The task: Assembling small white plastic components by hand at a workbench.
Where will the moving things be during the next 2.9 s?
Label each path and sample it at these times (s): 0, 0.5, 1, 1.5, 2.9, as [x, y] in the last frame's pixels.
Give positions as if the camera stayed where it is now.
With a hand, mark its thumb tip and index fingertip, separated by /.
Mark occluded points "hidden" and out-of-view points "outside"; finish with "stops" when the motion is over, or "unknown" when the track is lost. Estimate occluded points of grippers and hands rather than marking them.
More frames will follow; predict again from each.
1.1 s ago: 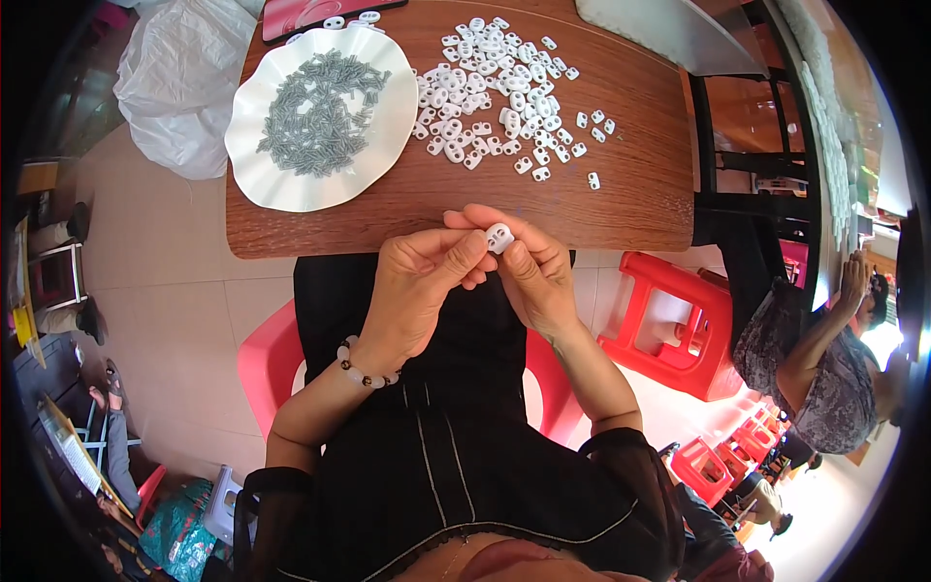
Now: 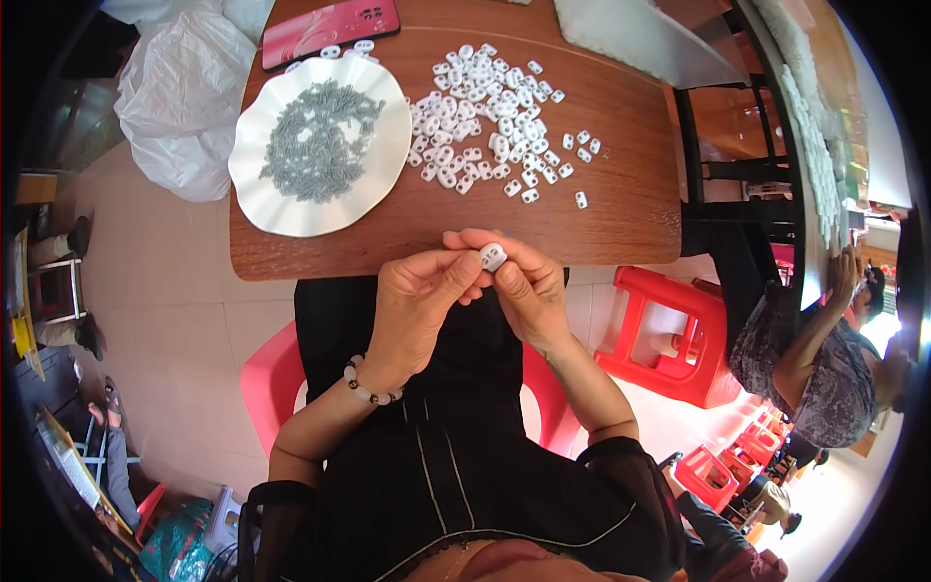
small white plastic component: [493, 258] [669, 50] hidden hidden hidden
small white plastic component: hidden hidden hidden [520, 152] [469, 250]
left hand: [474, 260]/[489, 256] [429, 215]/[436, 241] [433, 221]/[445, 242] [450, 227]/[461, 248] [463, 252]/[465, 233]
right hand: [508, 265]/[470, 235] [674, 48]/[656, 37] [560, 83]/[560, 82] [538, 155]/[532, 141] [486, 259]/[485, 245]

